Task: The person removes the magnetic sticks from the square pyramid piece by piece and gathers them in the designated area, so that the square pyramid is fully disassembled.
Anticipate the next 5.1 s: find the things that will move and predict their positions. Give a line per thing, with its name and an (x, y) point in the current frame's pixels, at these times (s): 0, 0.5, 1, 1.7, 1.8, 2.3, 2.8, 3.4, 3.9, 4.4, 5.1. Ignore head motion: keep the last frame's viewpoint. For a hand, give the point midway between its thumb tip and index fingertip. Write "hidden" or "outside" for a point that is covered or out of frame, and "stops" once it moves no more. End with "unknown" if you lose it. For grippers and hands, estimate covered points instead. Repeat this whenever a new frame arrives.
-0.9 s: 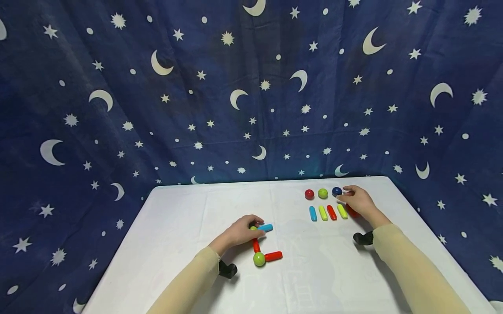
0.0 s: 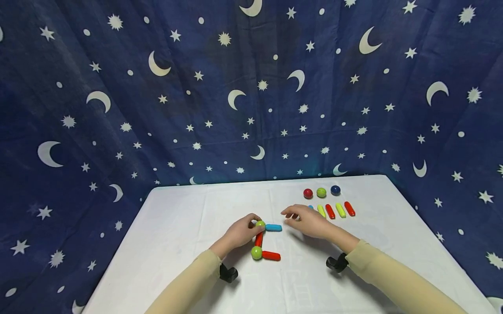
right hand: (286, 219) (278, 229) stops

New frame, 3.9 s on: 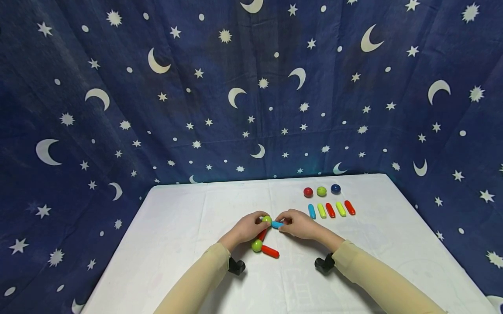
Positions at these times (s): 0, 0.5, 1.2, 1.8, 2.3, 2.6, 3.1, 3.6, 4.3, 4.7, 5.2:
light blue magnetic stick: (278, 225) (278, 225) (279, 226) (279, 226) (292, 212) (332, 194) (358, 203) (360, 206) stops
right hand: (279, 228) (279, 227) (279, 228) (280, 227) (295, 213) (334, 195) (363, 203) (367, 207) (368, 209) (368, 208) (369, 198)

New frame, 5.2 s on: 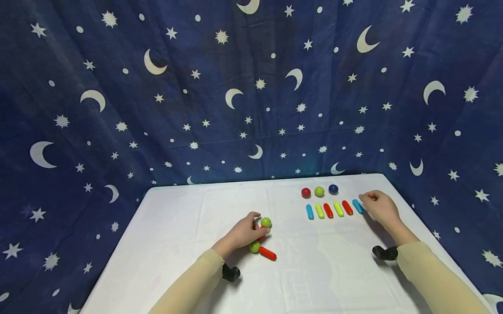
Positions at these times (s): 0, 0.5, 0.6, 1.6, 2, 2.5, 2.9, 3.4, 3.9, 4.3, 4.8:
green magnetic ball: (266, 223) (277, 227) (278, 226) (277, 225) (280, 221) (339, 181) (346, 186) stops
red magnetic stick: (261, 238) (267, 230) stops
red magnetic stick: (268, 254) (259, 251) stops
left hand: (266, 224) (272, 232) (272, 232) (271, 232) (271, 232) (270, 233) (269, 234) (270, 234) (270, 234) (270, 234) (267, 230)
right hand: (367, 197) (298, 213) (286, 222) (278, 228) (282, 222) (341, 182) (351, 187) (351, 188) (351, 189) (351, 189) (355, 187)

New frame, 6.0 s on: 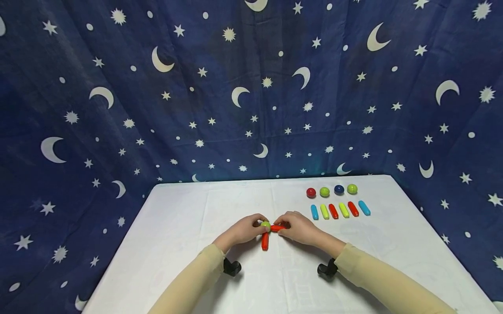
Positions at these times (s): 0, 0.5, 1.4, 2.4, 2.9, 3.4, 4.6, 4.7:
red magnetic stick: (277, 229) (277, 229) (280, 227) (368, 189) (375, 204) stops
right hand: (278, 231) (278, 232) (281, 230) (371, 188) (379, 203) (383, 208) stops

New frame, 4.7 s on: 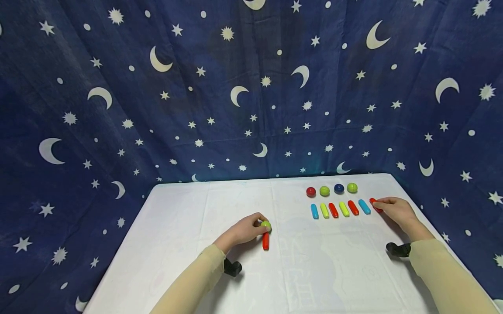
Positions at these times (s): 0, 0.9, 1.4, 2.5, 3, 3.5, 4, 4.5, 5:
green magnetic ball: (266, 226) (266, 226) (266, 226) (275, 229) (275, 228) (275, 227) stops
left hand: (270, 228) (270, 228) (270, 228) (276, 229) (270, 235) (270, 236) (271, 234) (271, 234) (270, 238)
right hand: (383, 206) (382, 206) (384, 205) (313, 200) (274, 230) (275, 229) (276, 228) stops

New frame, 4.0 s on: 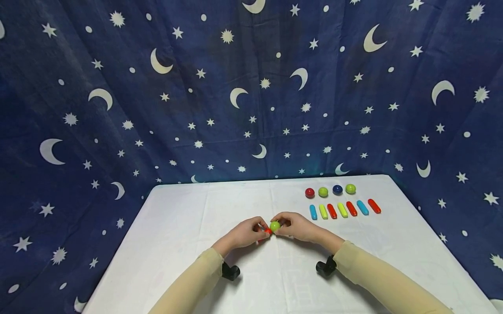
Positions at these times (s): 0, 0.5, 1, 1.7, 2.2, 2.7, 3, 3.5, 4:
green magnetic ball: (275, 227) (275, 227) (276, 225) (352, 178) (368, 186) (365, 189) stops
right hand: (275, 229) (275, 229) (277, 226) (355, 177) (373, 186) (372, 188) stops

